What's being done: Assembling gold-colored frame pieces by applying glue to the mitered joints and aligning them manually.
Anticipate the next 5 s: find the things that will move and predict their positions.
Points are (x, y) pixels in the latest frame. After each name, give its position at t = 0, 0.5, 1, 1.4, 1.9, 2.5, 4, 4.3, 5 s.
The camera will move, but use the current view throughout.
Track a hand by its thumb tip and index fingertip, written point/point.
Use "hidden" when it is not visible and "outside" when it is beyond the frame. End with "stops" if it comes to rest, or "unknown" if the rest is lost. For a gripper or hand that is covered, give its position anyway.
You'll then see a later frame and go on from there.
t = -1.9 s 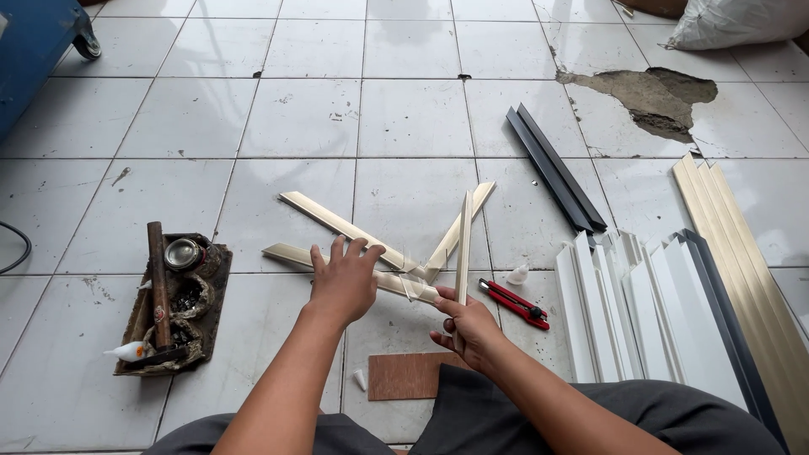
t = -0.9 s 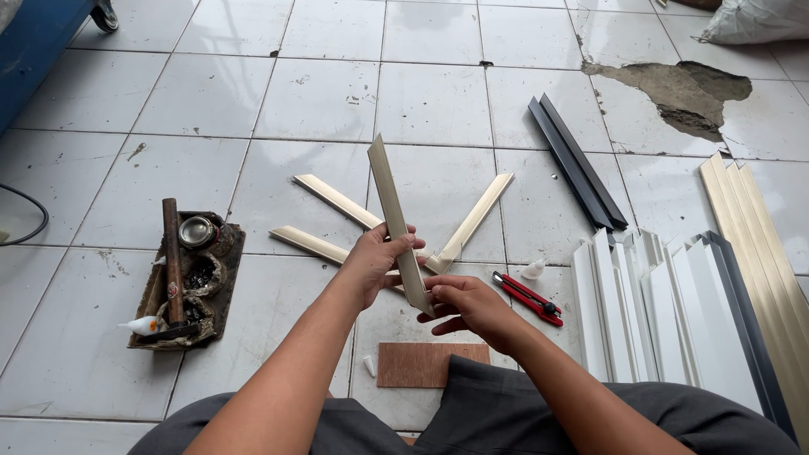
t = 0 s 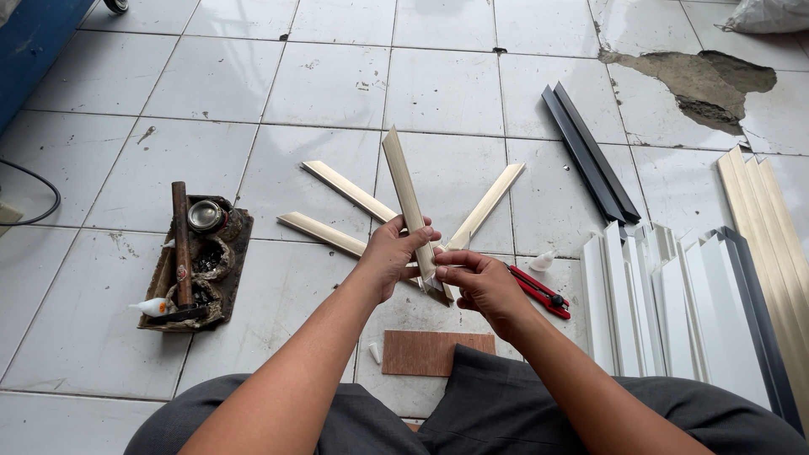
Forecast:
short gold frame strip: (408, 206) (410, 208) (496, 196) (507, 219) (467, 216) (469, 216) (461, 219) stops
long gold frame strip: (360, 249) (360, 249) (360, 249) (370, 249) (369, 249) (365, 257) (355, 269) stops
L-shaped gold frame half: (441, 254) (441, 254) (441, 254) (445, 254) (425, 244) stops
left hand: (430, 229)/(425, 221) (431, 230)/(426, 223) (438, 246)/(433, 236) (440, 262)/(428, 243) (441, 270)/(417, 228) (442, 289)/(439, 273) stops
right hand: (437, 274)/(436, 260) (440, 259)/(440, 250) (465, 258)/(460, 261) (486, 259)/(489, 260) (476, 266)/(477, 270) (475, 273)/(476, 280) (465, 277)/(468, 287) stops

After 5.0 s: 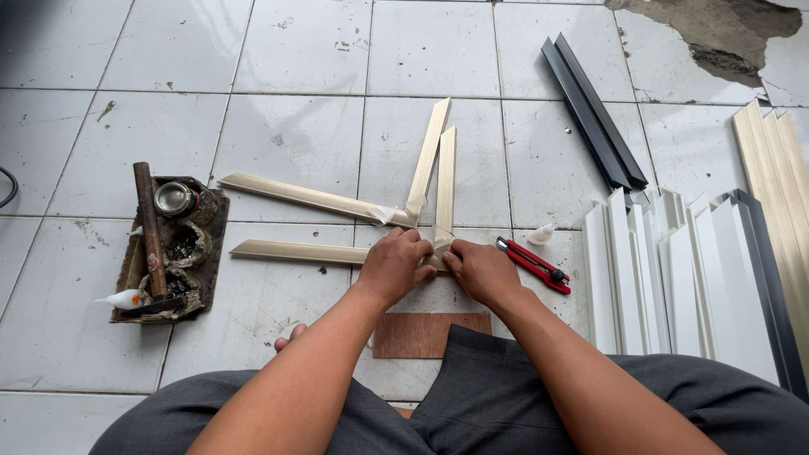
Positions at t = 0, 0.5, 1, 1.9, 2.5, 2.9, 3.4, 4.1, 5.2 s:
red utility knife: (535, 264) (535, 264) (535, 264) (535, 264) (535, 264) (535, 264) (532, 262) (490, 272) (472, 269)
left hand: (427, 269)/(426, 255) (432, 273)/(433, 252) (428, 263)/(443, 253) (431, 260)/(445, 253) (430, 260)/(444, 251) (428, 257)/(442, 247) (429, 257)/(442, 246) (425, 261)/(438, 252) (421, 262)/(433, 254)
right hand: (451, 253)/(455, 266) (449, 255)/(453, 267) (447, 264)/(454, 271) (465, 271)/(456, 277) (522, 214)/(514, 220) (574, 228)/(571, 215) (545, 285)/(556, 265) (505, 287)/(487, 279) (469, 268)/(474, 273)

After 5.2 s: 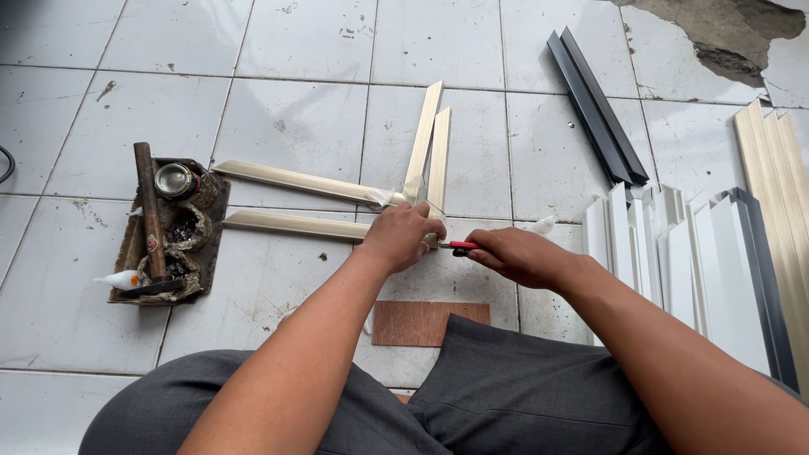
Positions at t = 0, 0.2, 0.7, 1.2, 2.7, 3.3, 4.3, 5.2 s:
red utility knife: (478, 248) (478, 256) (472, 238) (473, 237) (469, 232) (490, 272) (503, 291) (503, 291)
small white glue bottle: (542, 226) (542, 226) (542, 226) (542, 226) (542, 226) (542, 226) (542, 219) (470, 260)
right hand: (472, 251)/(476, 257) (466, 259)/(475, 258) (454, 245)/(475, 244) (456, 243)/(475, 244) (449, 240)/(477, 244) (500, 290)/(497, 262) (536, 223)/(538, 211) (473, 271)/(475, 257)

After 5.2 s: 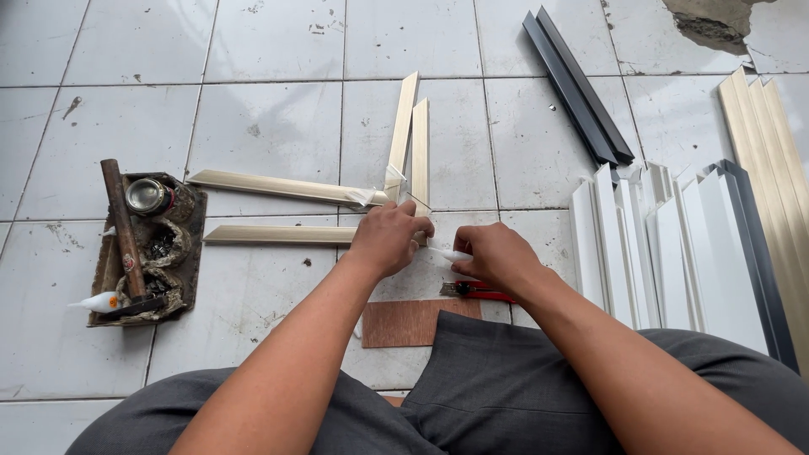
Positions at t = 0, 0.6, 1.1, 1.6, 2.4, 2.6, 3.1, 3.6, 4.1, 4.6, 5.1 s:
small white glue bottle: (456, 257) (452, 255) (452, 254) (452, 253) (452, 255) (454, 255) (533, 214) (529, 216) (524, 221) stops
left hand: (412, 242)/(427, 232) (412, 243)/(426, 237) (412, 242)/(426, 234) (413, 243)/(427, 233) (413, 244)/(426, 236) (412, 243)/(426, 235) (419, 238)/(433, 229) (418, 239)/(433, 231) (416, 239)/(430, 230) (414, 241)/(428, 233) (430, 240)/(434, 236)
right hand: (460, 268)/(462, 253) (459, 265)/(462, 255) (457, 263)/(462, 255) (457, 262)/(462, 256) (456, 262)/(460, 256) (460, 262)/(466, 256) (527, 226)/(539, 209) (520, 233)/(539, 198) (435, 259)/(451, 245) (457, 240)/(456, 232) (476, 257)/(472, 255)

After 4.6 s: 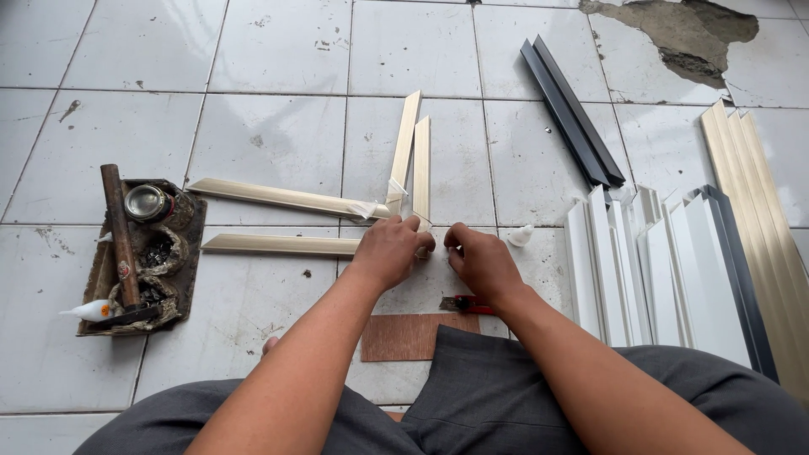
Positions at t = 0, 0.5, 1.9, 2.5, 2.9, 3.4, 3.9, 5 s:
short gold frame strip: (421, 183) (424, 183) (422, 192) (422, 192) (432, 199) (466, 214) (468, 225) (547, 210)
long gold frame strip: (313, 245) (317, 245) (315, 250) (315, 250) (325, 254) (353, 259) (351, 265) (360, 83)
left hand: (410, 253)/(425, 246) (426, 253)/(430, 249) (390, 249)/(384, 252) (376, 261)/(389, 239) (387, 261)/(398, 246) (413, 278)/(431, 234) (420, 256)/(391, 278) (419, 198)/(387, 174)
right hand: (453, 253)/(453, 245) (473, 271)/(469, 268) (445, 249)/(472, 284) (445, 249)/(465, 281) (454, 247)/(460, 253) (452, 234)/(455, 240) (448, 243)/(445, 251) (447, 231)/(457, 234)

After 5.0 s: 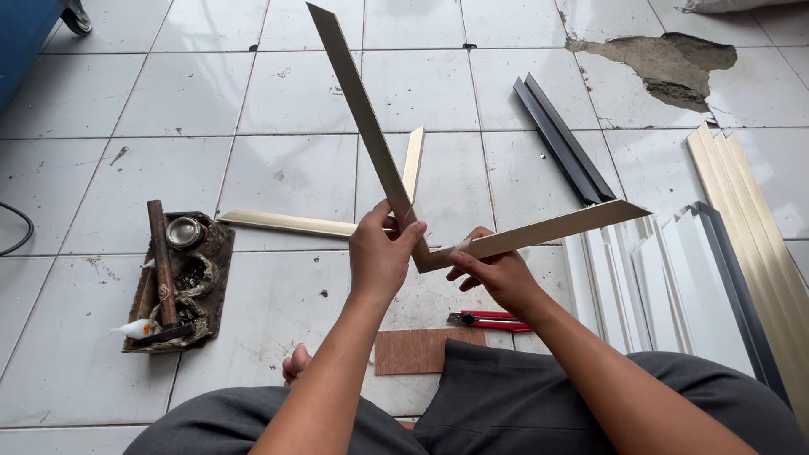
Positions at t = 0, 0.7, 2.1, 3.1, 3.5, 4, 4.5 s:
short gold frame strip: (537, 231) (550, 270) (518, 322) (504, 344) (498, 355) (498, 358) (498, 350)
long gold frame strip: (367, 126) (378, 112) (392, 119) (404, 111) (417, 119) (420, 120) (411, 117)
small white glue bottle: (517, 258) (517, 258) (517, 258) (485, 258) (481, 264) (479, 264) (497, 226)
left hand: (422, 224)/(393, 203) (441, 265)/(435, 226) (429, 270)/(431, 238) (428, 272)/(438, 241) stops
right hand: (448, 254)/(458, 257) (446, 262)/(439, 240) (572, 250)/(582, 228) (482, 265)/(478, 254) (478, 280)/(474, 272) (473, 280)/(472, 276) (479, 239)/(482, 228)

